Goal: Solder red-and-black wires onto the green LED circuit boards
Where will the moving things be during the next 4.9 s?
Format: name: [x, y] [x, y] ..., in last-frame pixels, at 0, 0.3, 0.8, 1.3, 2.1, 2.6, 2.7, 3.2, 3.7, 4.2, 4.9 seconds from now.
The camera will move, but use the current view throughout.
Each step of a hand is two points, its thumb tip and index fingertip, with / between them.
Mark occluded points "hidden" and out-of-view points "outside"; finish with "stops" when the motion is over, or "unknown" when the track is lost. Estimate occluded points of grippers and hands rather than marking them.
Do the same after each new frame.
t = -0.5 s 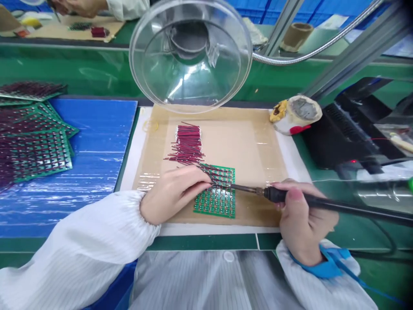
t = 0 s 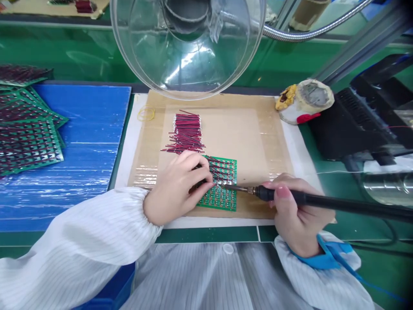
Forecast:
black soldering iron: [302, 198] [298, 200] [297, 197] [299, 201] [323, 194] [320, 192] [320, 192] [331, 201] [308, 201] [304, 202] [317, 200]
red-and-black wire: hidden hidden hidden hidden hidden hidden [193, 139] [214, 171] [214, 182] stops
left hand: [212, 182]/[211, 184] [212, 182]/[212, 184] [212, 182]/[211, 184] [212, 181]/[210, 185] [195, 143]/[194, 142] [194, 142]/[198, 141] [193, 141]/[197, 139] [210, 175]/[219, 171] [217, 183]/[218, 185] stops
right hand: [275, 187]/[266, 188] [271, 190]/[264, 188] [272, 186]/[266, 185] [272, 191]/[266, 189] [314, 180]/[295, 181] [309, 180]/[295, 181] [310, 179]/[294, 181] [307, 186]/[293, 187] [284, 189]/[278, 190] [280, 191]/[275, 190] [302, 186]/[288, 188]

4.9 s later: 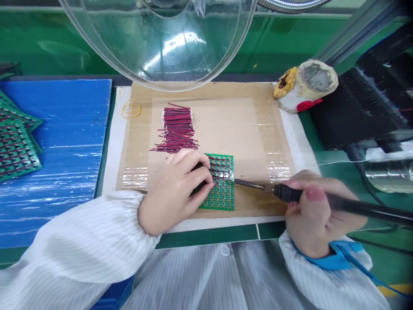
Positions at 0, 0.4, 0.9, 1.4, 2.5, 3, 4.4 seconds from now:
black soldering iron: [321, 200] [327, 200] [324, 200] [324, 199] [348, 207] [323, 204] [336, 197]
red-and-black wire: hidden hidden [175, 130] [176, 135] [198, 155] [213, 181] [214, 182]
left hand: [212, 182]/[211, 184] [190, 144]/[191, 146] [181, 132]/[181, 132] [182, 137]/[184, 135] [200, 162]/[205, 155] [217, 182]/[217, 185] [217, 177]/[214, 180]
right hand: [305, 184]/[289, 187] [311, 183]/[294, 185] [306, 185]/[293, 187] [305, 184]/[293, 186] [322, 191]/[306, 191] [295, 190]/[288, 192] [326, 182]/[306, 185]

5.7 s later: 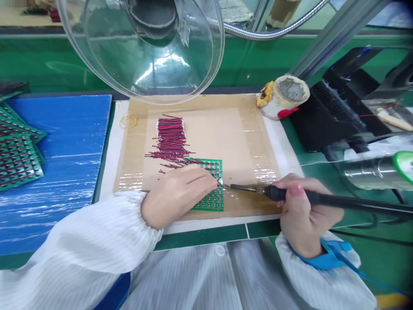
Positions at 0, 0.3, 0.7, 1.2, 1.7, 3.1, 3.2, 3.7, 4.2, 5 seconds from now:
black soldering iron: [308, 197] [303, 199] [297, 199] [297, 198] [361, 135] [269, 192] [270, 186] [246, 194] [244, 197] [244, 197]
red-and-black wire: [199, 178] [208, 186] [208, 186] [208, 185] hidden hidden hidden hidden hidden hidden
red-and-black wire: hidden hidden hidden hidden hidden [166, 177] [166, 184] stops
left hand: [213, 188]/[217, 187] [214, 186]/[213, 189] [213, 186]/[212, 189] [212, 185]/[211, 189] [189, 155]/[189, 154] [174, 180]/[177, 181] [174, 186]/[175, 188] stops
right hand: [290, 184]/[279, 188] [281, 186]/[272, 190] [276, 188]/[269, 190] [276, 186]/[269, 188] [339, 126]/[347, 106] [238, 185]/[240, 161] [267, 185]/[250, 171] [232, 186]/[222, 188] [232, 190]/[220, 191] [232, 189]/[219, 191]

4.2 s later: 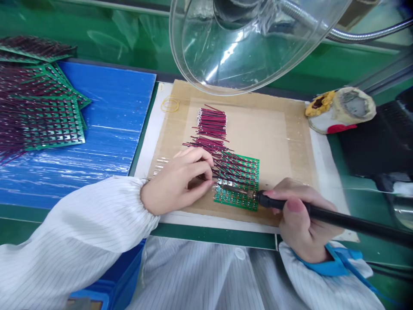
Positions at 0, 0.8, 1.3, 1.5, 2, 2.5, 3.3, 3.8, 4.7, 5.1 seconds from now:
black soldering iron: [306, 209] [306, 209] [326, 204] [339, 203] [352, 202] [322, 209] [310, 208] [312, 208] [306, 214] [303, 217]
red-and-black wire: hidden hidden hidden hidden [219, 136] [210, 180] [210, 181] [210, 180] hidden hidden
left hand: [212, 181]/[211, 183] [212, 180]/[211, 183] [213, 181]/[211, 183] [217, 155]/[216, 155] [219, 138]/[220, 138] [219, 181]/[217, 184] [218, 183]/[217, 185] [218, 183]/[216, 185] [223, 141]/[220, 143] [222, 150]/[226, 149]
right hand: [286, 198]/[272, 197] [286, 197]/[271, 197] [319, 192]/[294, 194] [335, 190]/[307, 192] [349, 190]/[319, 181] [298, 194]/[287, 194] [281, 196]/[277, 192] [283, 197]/[279, 194] unknown

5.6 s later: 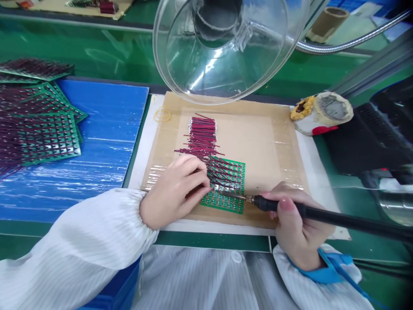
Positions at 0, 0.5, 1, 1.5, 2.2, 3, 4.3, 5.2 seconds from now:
black soldering iron: [298, 210] [293, 209] [292, 206] [328, 206] [337, 208] [302, 211] [356, 164] [342, 198]
red-and-black wire: hidden hidden hidden hidden [208, 146] [208, 187] hidden hidden
left hand: [210, 187]/[209, 189] [209, 186]/[208, 189] [209, 186]/[207, 189] [214, 169]/[207, 172] [210, 146]/[211, 148] [215, 187]/[214, 190] [212, 144]/[209, 147] [200, 144]/[204, 140]
right hand: [277, 197]/[265, 196] [272, 199]/[262, 197] [271, 197]/[261, 194] [322, 193]/[296, 194] [328, 193]/[303, 194] [279, 201]/[269, 200] [337, 147]/[351, 128] [338, 184]/[301, 181]

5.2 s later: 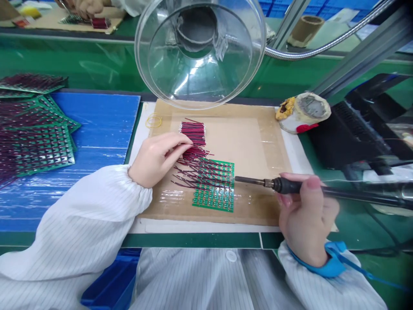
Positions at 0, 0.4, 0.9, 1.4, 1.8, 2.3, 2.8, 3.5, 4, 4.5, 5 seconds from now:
black soldering iron: [318, 190] [304, 204] [290, 205] [289, 205] [302, 209] [331, 204] [333, 203] [326, 207] [319, 208] [314, 211] [300, 210]
red-and-black wire: [190, 145] [204, 188] [204, 188] [204, 188] [204, 188] hidden hidden hidden hidden hidden hidden
red-and-black wire: hidden hidden hidden hidden hidden hidden [210, 146] [216, 163] [210, 179] [213, 192] [211, 191]
left hand: [189, 147]/[193, 144] [209, 191]/[210, 192] [210, 189]/[209, 192] [211, 189]/[209, 191] [210, 189]/[208, 193] [215, 152]/[209, 155] [215, 149]/[214, 151] [207, 179]/[225, 170] [205, 179]/[216, 181] [216, 193]/[217, 193] [216, 190]/[215, 193]
right hand: [313, 178]/[283, 177] [290, 191]/[273, 195] [269, 195]/[261, 196] [270, 194]/[261, 195] [285, 196]/[272, 197] [325, 190]/[305, 193] [325, 188]/[300, 192] [315, 193]/[296, 196] [309, 194]/[290, 198] [302, 195]/[285, 200] [277, 197]/[270, 197]

